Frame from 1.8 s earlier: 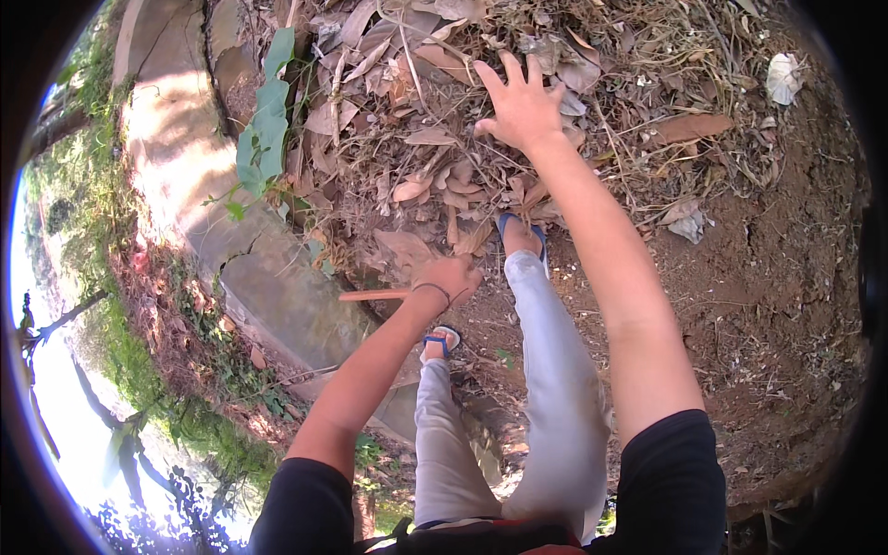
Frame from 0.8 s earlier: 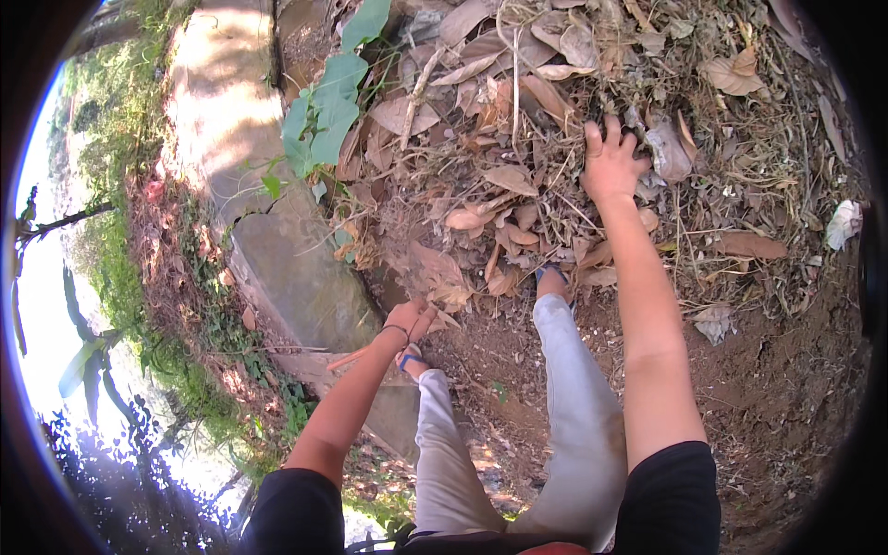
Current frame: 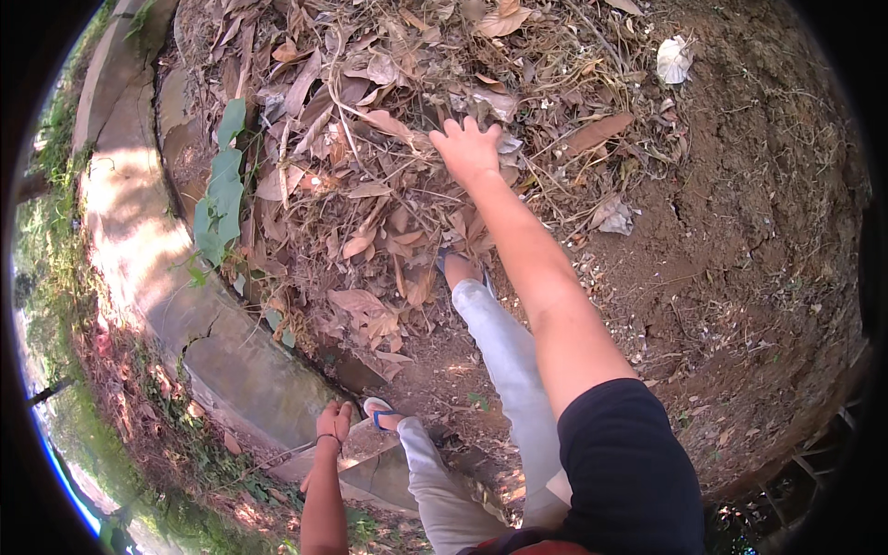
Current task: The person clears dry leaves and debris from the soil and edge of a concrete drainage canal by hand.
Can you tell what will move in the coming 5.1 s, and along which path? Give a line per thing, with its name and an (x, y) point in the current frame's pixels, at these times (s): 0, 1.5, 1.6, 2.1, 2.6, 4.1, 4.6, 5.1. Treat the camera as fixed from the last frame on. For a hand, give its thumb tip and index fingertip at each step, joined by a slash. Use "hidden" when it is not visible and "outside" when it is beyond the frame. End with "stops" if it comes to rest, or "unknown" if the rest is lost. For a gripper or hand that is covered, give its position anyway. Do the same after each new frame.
brown wooden stick: (311, 475) hidden hidden hidden hidden (135, 447) (123, 404) (114, 250)
clump of dry leaves and stems: (479, 122) (458, 190) (452, 199) hidden hidden hidden hidden hidden
left hand: (346, 404)/(342, 411) (362, 425)/(364, 432) (362, 425)/(365, 434) (361, 424)/(361, 430) (347, 451)/(351, 452) (152, 444)/(168, 457) (141, 396)/(155, 427) (142, 227)/(157, 285)
right hand: (451, 147)/(443, 142) (440, 214)/(433, 173) (434, 217)/(428, 178) (367, 252)/(368, 212) (496, 279)/(507, 251) (703, 129)/(714, 99) (668, 164)/(671, 132) (673, 177)/(683, 146)

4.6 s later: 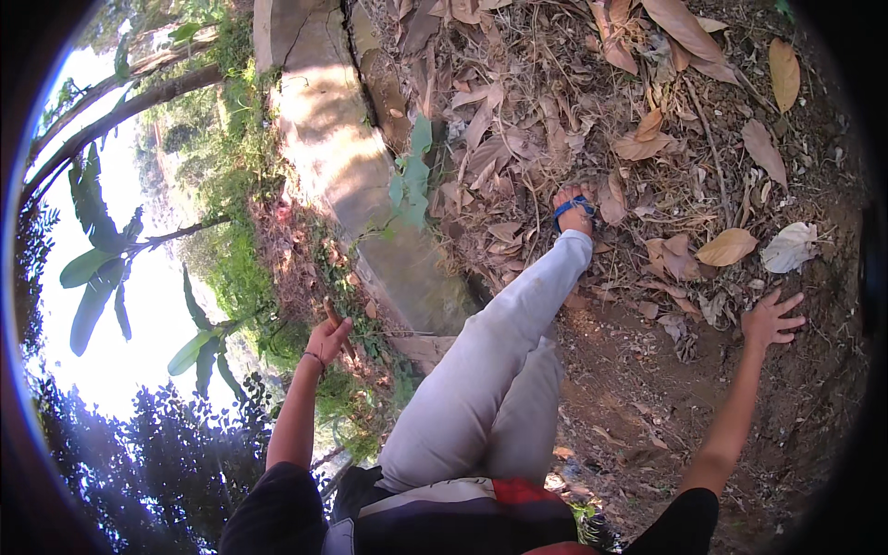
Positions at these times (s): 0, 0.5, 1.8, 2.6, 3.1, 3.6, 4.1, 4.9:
brown wooden stick: (334, 321) (355, 287) (363, 226) (275, 166) (178, 370) (253, 124) (273, 204) (266, 156)
left hand: (348, 321)/(348, 332) (371, 287)/(376, 304) (374, 227)/(373, 240) (298, 147)/(301, 198) (197, 346)/(203, 397) (266, 105)/(264, 130) (284, 187)/(284, 205) (279, 140)/(277, 161)
right hand: (757, 315)/(782, 290) (749, 332)/(782, 310) (699, 416)/(721, 406) unknown

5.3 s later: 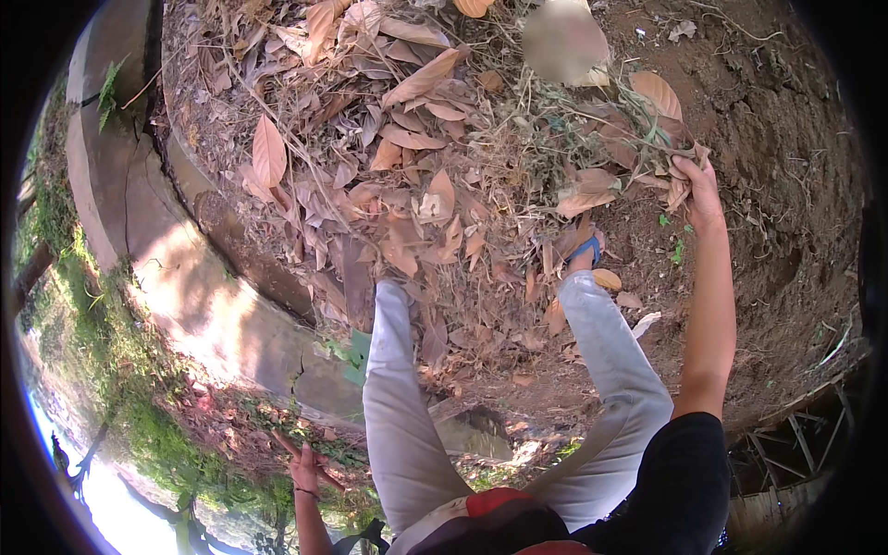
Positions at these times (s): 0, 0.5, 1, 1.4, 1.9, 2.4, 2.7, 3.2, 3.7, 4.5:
brown wooden stick: (308, 461) (316, 450) (350, 489) (379, 478) (368, 481) hidden hidden hidden hidden hidden
bunch of dry leaves and wilted weeds: (649, 146) (518, 94) (518, 94) hidden hidden hidden hidden hidden hidden hidden
tangle of dry leaves and grass: hidden (466, 83) (447, 67) (585, 100) (605, 142) (546, 84) (455, 22) hidden hidden hidden
long thin forked twig: hidden hidden hidden (703, 150) (704, 187) (681, 104) outside outside stops
left hand: (302, 445)/(315, 457) (315, 436)/(326, 446) (343, 470)/(355, 479) (387, 471)/(389, 479) (371, 476)/(372, 474) (410, 459)/(410, 453) (418, 460)/(419, 455) (433, 465)/(434, 462) (422, 456)/(423, 453) (384, 459)/(389, 454)
right hand: (678, 154)/(676, 140) (641, 140)/(660, 110) (443, 103)/(428, 89) (608, 149)/(614, 125) (627, 149)/(634, 135) (543, 90)/(564, 65) outside (435, 46)/(413, 22) (508, 110)/(508, 106) (459, 235)/(432, 195)

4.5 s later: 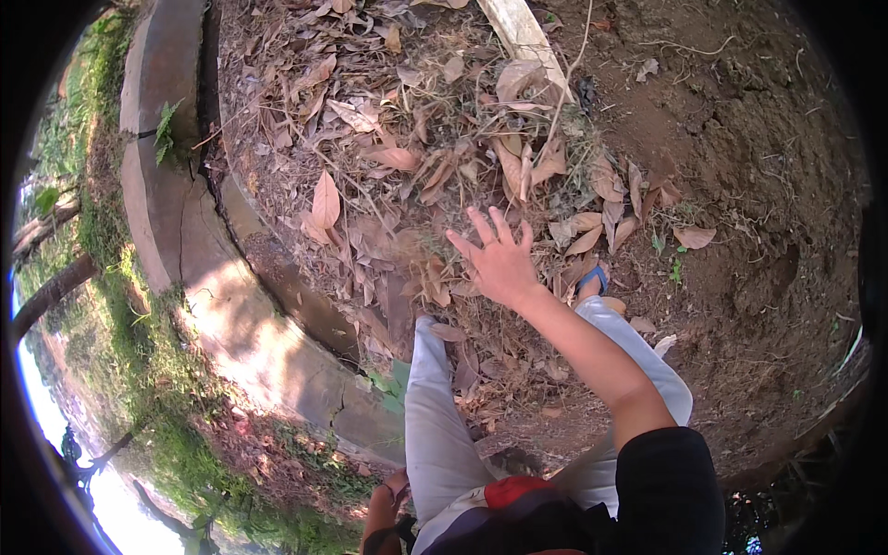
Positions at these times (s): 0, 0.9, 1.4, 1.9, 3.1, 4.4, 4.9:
brown wooden stick: hidden (345, 453) (334, 445) (337, 439) (388, 448) hidden (382, 440)
left hand: (414, 474)/(419, 470) (362, 445)/(359, 434) (354, 436)/(342, 420) (353, 428)/(345, 414) (391, 438)/(385, 425) (337, 367)/(344, 375) (382, 434)/(387, 436)
right hand: (477, 263)/(455, 233) (528, 304)/(549, 309) (516, 301)/(503, 318) (494, 328)/(488, 335) (485, 354)/(497, 345) (559, 294)/(560, 280) (596, 256)/(598, 235)

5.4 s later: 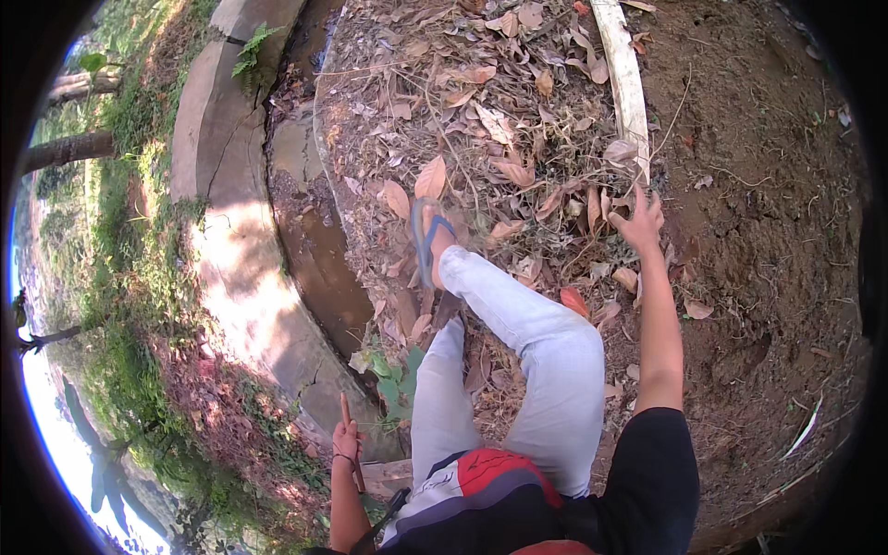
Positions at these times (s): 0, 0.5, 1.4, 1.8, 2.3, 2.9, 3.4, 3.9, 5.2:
brown wooden stick: (351, 441) (315, 387) (217, 211) (214, 146) (267, 49) (233, 37) (274, 18) (256, 27) (231, 45)
left hand: (352, 420)/(353, 425) (320, 368)/(321, 375) (236, 199)/(231, 208) (236, 139)/(229, 149) (284, 43)/(281, 50) (250, 36)/(242, 41) (289, 18)/(283, 22) (271, 28)/(265, 31) (249, 43)/(241, 50)
right hand: (615, 217)/(642, 186) (574, 230)/(594, 204) (575, 251)/(576, 261) (572, 238)/(578, 244) (511, 191)/(547, 205) (490, 63)/(515, 66) (497, 71)/(513, 71) (519, 79)/(526, 73) (518, 27)/(544, 56)

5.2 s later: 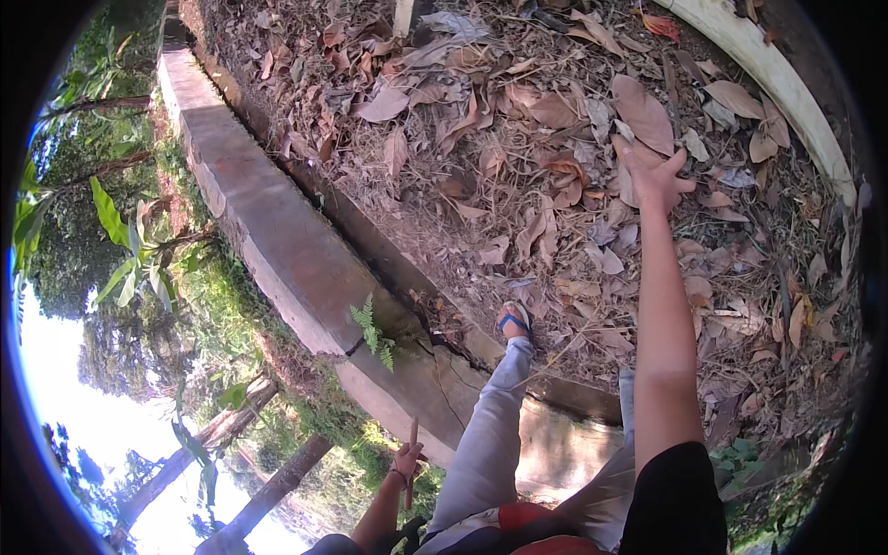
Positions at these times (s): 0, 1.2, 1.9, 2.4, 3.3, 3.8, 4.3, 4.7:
brown wooden stick: (411, 462) (404, 450) (400, 450) (410, 448) (414, 446) (406, 444) (420, 439) (418, 435)
large oval pinkish-brown leaf: (642, 114) hidden (652, 163) (652, 163) hidden hidden hidden hidden
handful of leaf litter and green weeds: hidden hidden (622, 201) (632, 193) (795, 236) hidden hidden hidden
left hand: (420, 445)/(421, 450) (411, 436)/(412, 439) (410, 437)/(409, 441) (420, 434)/(421, 435) (423, 432)/(424, 434) (415, 430)/(416, 432) (430, 424)/(429, 428) (431, 420)/(428, 424)

